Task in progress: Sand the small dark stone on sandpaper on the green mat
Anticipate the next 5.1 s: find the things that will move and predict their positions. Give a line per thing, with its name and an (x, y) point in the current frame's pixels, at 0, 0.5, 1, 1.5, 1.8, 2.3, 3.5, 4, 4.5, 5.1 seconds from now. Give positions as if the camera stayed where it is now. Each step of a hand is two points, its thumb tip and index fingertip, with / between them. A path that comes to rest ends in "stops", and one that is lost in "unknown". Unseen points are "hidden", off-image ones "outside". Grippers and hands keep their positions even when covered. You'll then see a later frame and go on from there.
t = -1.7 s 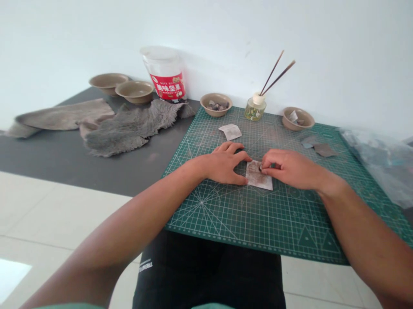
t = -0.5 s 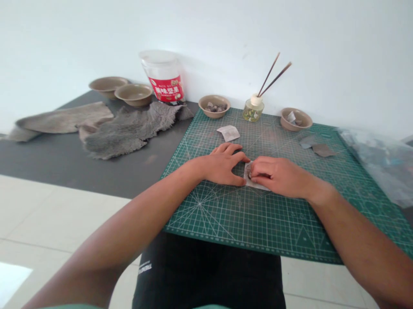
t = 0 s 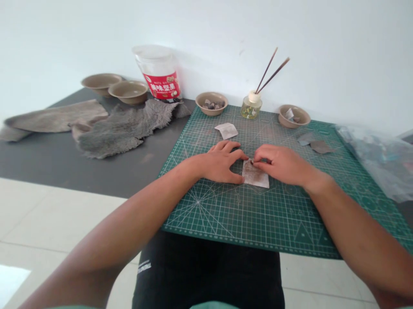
small dark stone: (252, 161) (255, 176) (250, 162) (257, 168) (256, 167) (248, 172) (256, 162) (256, 179) (249, 166) (248, 178)
right hand: (257, 168)/(257, 171) (256, 177)/(258, 179) (257, 167)/(257, 169) (256, 172)/(258, 174) (256, 171)/(258, 172) (254, 173)/(256, 175) (259, 169)/(260, 171) (257, 181)/(260, 183) (256, 172)/(258, 175) (258, 179)/(259, 183)

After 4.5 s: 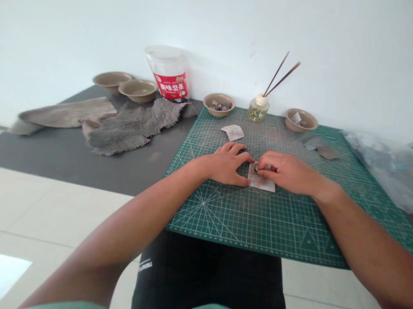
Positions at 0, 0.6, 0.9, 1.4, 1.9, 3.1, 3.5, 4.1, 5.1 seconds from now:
small dark stone: (256, 169) (255, 181) (260, 183) (261, 165) (265, 181) (256, 168) (265, 163) (254, 172) (257, 179)
right hand: (263, 175)/(264, 178) (265, 182)/(265, 186) (263, 183)/(266, 186) (267, 170)/(267, 174) (264, 182)/(268, 185) (264, 171)/(265, 176) (265, 171)/(267, 173) (263, 175)/(263, 178) (261, 179)/(263, 182)

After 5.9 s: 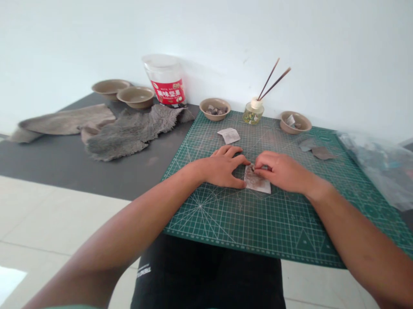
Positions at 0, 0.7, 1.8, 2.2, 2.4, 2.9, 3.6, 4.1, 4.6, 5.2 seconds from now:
small dark stone: (253, 168) (253, 164) (253, 172) (253, 173) (253, 173) (254, 178) (256, 180) (252, 173) (263, 176) (256, 166)
right hand: (259, 173)/(260, 176) (259, 169)/(260, 173) (256, 176)/(258, 180) (257, 175)/(259, 179) (257, 176)/(258, 180) (256, 183)/(257, 185) (258, 183)/(260, 185) (259, 178)/(261, 181) (262, 181)/(266, 183) (259, 173)/(259, 177)

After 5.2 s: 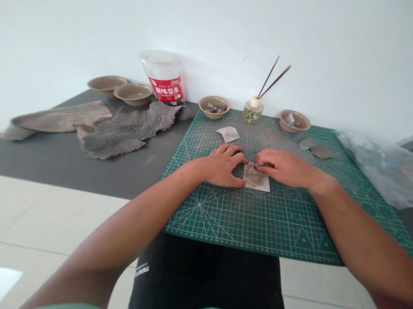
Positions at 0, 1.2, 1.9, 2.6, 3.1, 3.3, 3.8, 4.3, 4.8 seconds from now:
small dark stone: (256, 166) (259, 185) (254, 181) (253, 182) (258, 167) (253, 180) (256, 166) (259, 180) (254, 166)
right hand: (259, 173)/(259, 177) (262, 184)/(266, 187) (257, 182)/(260, 185) (258, 182)/(260, 185) (262, 172)/(263, 175) (257, 180)/(259, 184) (261, 172)/(263, 175) (260, 181)/(263, 184) (261, 172)/(262, 176)

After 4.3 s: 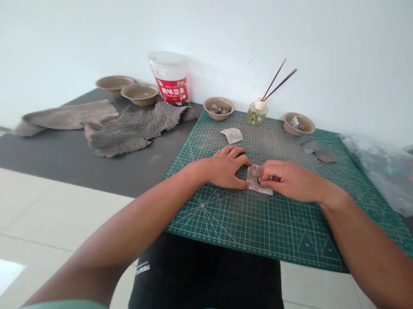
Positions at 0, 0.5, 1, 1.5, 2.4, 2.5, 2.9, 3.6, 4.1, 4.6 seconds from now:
small dark stone: (259, 180) (255, 166) (261, 177) (255, 165) (268, 148) (267, 147) (265, 150) (271, 155) hidden hidden
left hand: (246, 187)/(249, 165) (247, 186)/(249, 164) (247, 187)/(249, 164) (247, 187)/(250, 164) (267, 155)/(264, 147) (266, 153)/(265, 146) (267, 156)/(269, 148) (277, 154)/(265, 158) (250, 130)/(254, 137) (256, 135)/(255, 148)
right hand: (261, 180)/(264, 184) (262, 171)/(263, 176) (260, 179)/(263, 183) (262, 170)/(262, 174) (273, 151)/(274, 144) (273, 151)/(274, 146) (273, 150)/(271, 149) (275, 156)/(271, 153) (245, 210)/(238, 211) (244, 205)/(239, 209)

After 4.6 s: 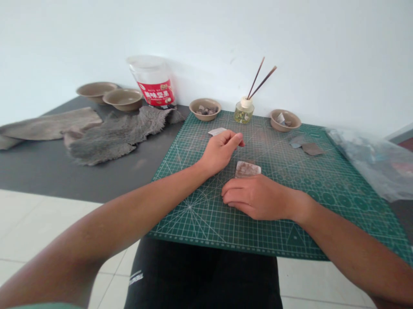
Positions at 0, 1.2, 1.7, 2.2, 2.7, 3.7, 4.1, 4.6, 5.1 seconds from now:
small dark stone: hidden (315, 240) (295, 213) (273, 186) (250, 157) (264, 159) (263, 161) (259, 163) (264, 165)
left hand: (242, 134)/(242, 147) (245, 138)/(243, 154) (246, 138)/(243, 154) (245, 139)/(243, 154) (247, 141)/(246, 151) (262, 168)/(266, 156) (265, 171)/(266, 159) (262, 166)/(259, 166) (253, 148)/(257, 147)
right hand: (233, 205)/(228, 209) (310, 247)/(308, 249) (301, 246)/(287, 238) (242, 212)/(236, 213) (254, 162)/(252, 160) (272, 157)/(269, 160) (270, 160)/(267, 161) (265, 164)/(265, 166) (271, 165)/(267, 159)

